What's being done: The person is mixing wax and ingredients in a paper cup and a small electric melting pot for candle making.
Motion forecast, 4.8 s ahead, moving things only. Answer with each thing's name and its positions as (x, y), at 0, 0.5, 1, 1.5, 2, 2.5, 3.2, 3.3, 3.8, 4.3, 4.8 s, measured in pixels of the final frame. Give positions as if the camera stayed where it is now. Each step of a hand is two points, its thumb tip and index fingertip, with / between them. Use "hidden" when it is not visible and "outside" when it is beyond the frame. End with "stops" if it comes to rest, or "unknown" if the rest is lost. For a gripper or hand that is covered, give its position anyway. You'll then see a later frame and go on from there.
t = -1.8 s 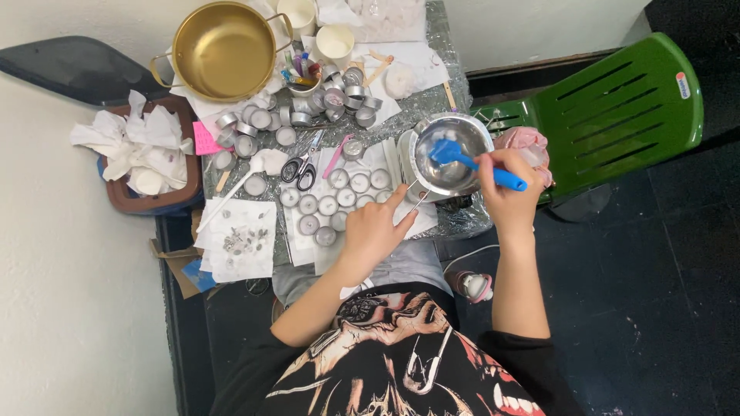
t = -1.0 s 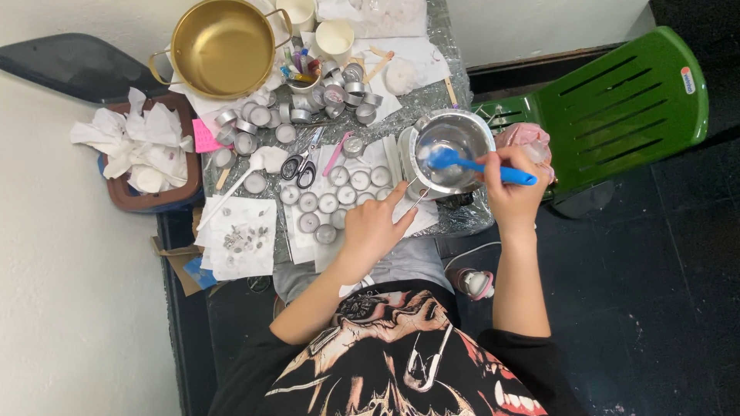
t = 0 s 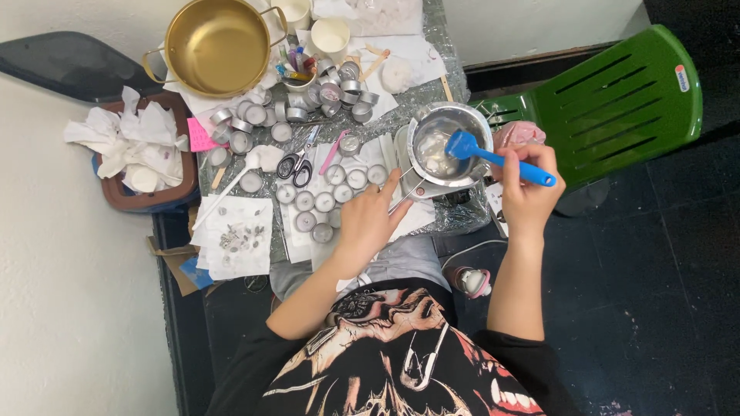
blue silicone spatula: (498, 159) (512, 163) (514, 166) (512, 166) (511, 167) (478, 157) (487, 169) (484, 178) (491, 171) (479, 163) (474, 162)
left hand: (411, 206)/(397, 170) (453, 252)/(454, 212) (468, 235)/(480, 193) (466, 233)/(481, 199) (468, 229)/(482, 201) (411, 194)/(397, 161) (412, 204)/(402, 175) stops
right hand: (509, 150)/(513, 157) (527, 158)/(531, 163) (528, 161)/(532, 164) (527, 160)/(531, 164) (524, 161)/(529, 166) (490, 148)/(494, 154) (498, 150)/(496, 164) (493, 153)/(491, 165) (500, 146)/(495, 163) (494, 147)/(494, 160) (489, 149)/(492, 161)

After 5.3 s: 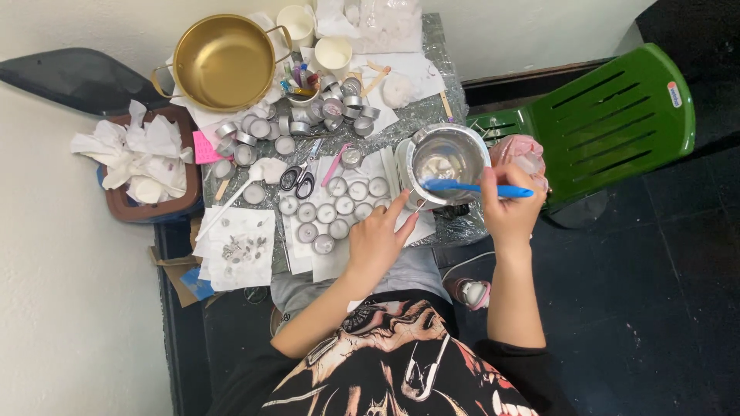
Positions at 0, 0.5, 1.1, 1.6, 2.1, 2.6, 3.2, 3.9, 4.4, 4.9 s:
blue silicone spatula: (476, 188) (492, 190) (484, 192) (490, 189) (481, 175) (469, 176) (470, 180) (489, 181) (480, 174) (470, 178)
right hand: (487, 166)/(489, 177) (499, 163)/(497, 176) (492, 167)/(491, 177) (503, 163)/(500, 181) (499, 159)/(498, 171) (483, 160)/(488, 171) (483, 162)/(488, 173) (499, 155)/(493, 171) (492, 155)/(493, 167) (485, 162)/(488, 170)

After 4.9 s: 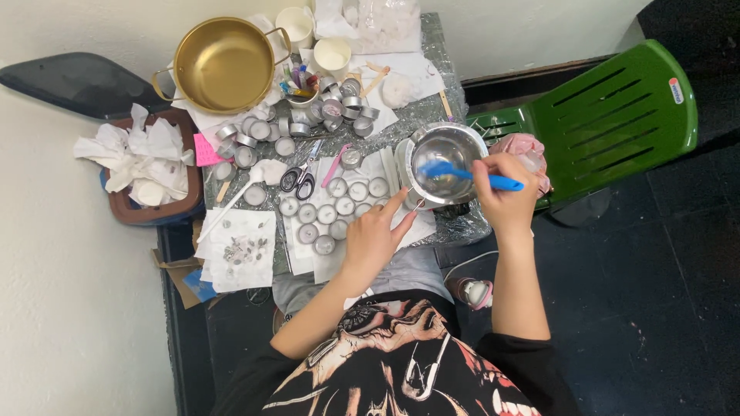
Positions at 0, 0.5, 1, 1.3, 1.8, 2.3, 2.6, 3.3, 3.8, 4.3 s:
blue silicone spatula: (468, 176) (486, 183) (493, 180) (488, 181) (476, 171) (467, 175) (467, 171) (494, 170) (489, 151) (483, 163)
right hand: (484, 159)/(487, 168) (495, 157)/(489, 171) (505, 155)/(500, 170) (495, 159)/(496, 172) (491, 155)/(492, 166) (481, 160)/(485, 171) (481, 159)/(484, 168) (501, 158)/(511, 158) (490, 148)/(495, 149) (489, 160)/(488, 160)

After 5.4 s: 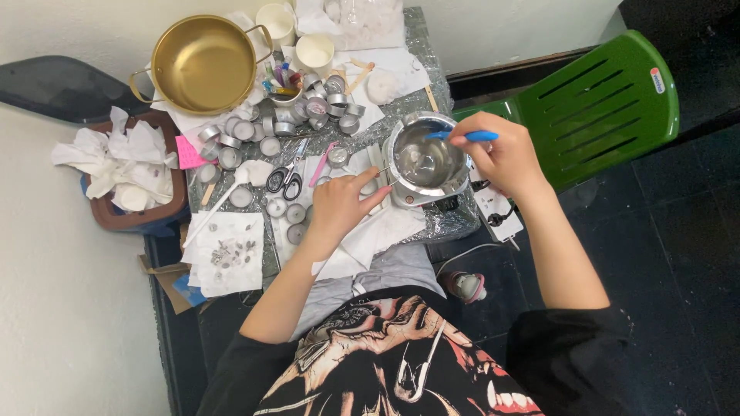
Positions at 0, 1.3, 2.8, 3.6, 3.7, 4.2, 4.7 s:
blue silicone spatula: (461, 136) (453, 167) (462, 185) (455, 169) (463, 178) (456, 165) (483, 165)
left hand: (389, 192)/(376, 174) (402, 189)/(384, 173) (398, 200)/(379, 182) stops
right hand: (457, 136)/(459, 134) (447, 140)/(457, 162) (482, 174)/(477, 188) (479, 157)/(471, 177) (489, 156)/(477, 178) (479, 148)/(470, 170) (500, 142)/(485, 167)

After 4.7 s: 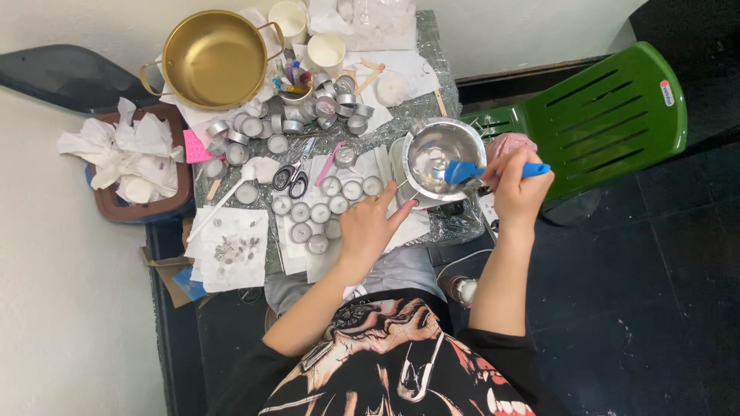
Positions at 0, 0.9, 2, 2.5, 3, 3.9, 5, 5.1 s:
blue silicone spatula: (495, 171) (494, 168) (496, 174) (480, 179) (471, 171) (496, 167) (482, 152) (484, 160)
right hand: (513, 149)/(496, 173) (515, 150)/(498, 172) (514, 153)/(494, 178) (506, 150)/(482, 179) (498, 151)/(482, 174) (503, 131)/(490, 161) (475, 176)/(480, 164) (472, 177)/(481, 168)

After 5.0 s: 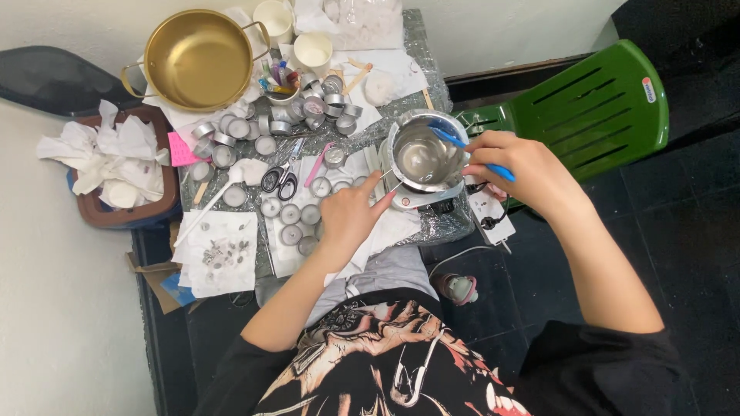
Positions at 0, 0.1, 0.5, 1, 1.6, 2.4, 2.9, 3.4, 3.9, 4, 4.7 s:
blue silicone spatula: (472, 151) (474, 159) (479, 168) (456, 165) (456, 169) (467, 164) (454, 181) (477, 179) (472, 179) (478, 172) (456, 171)
right hand: (465, 175)/(470, 163) (462, 176)/(471, 166) (473, 140)/(476, 169) (458, 148)/(463, 162) (459, 162)/(452, 166) (472, 161)/(472, 161) (462, 175)/(461, 181) (482, 166)/(476, 176) (481, 166)/(472, 177) (482, 161)/(474, 169) (466, 160)/(460, 167)

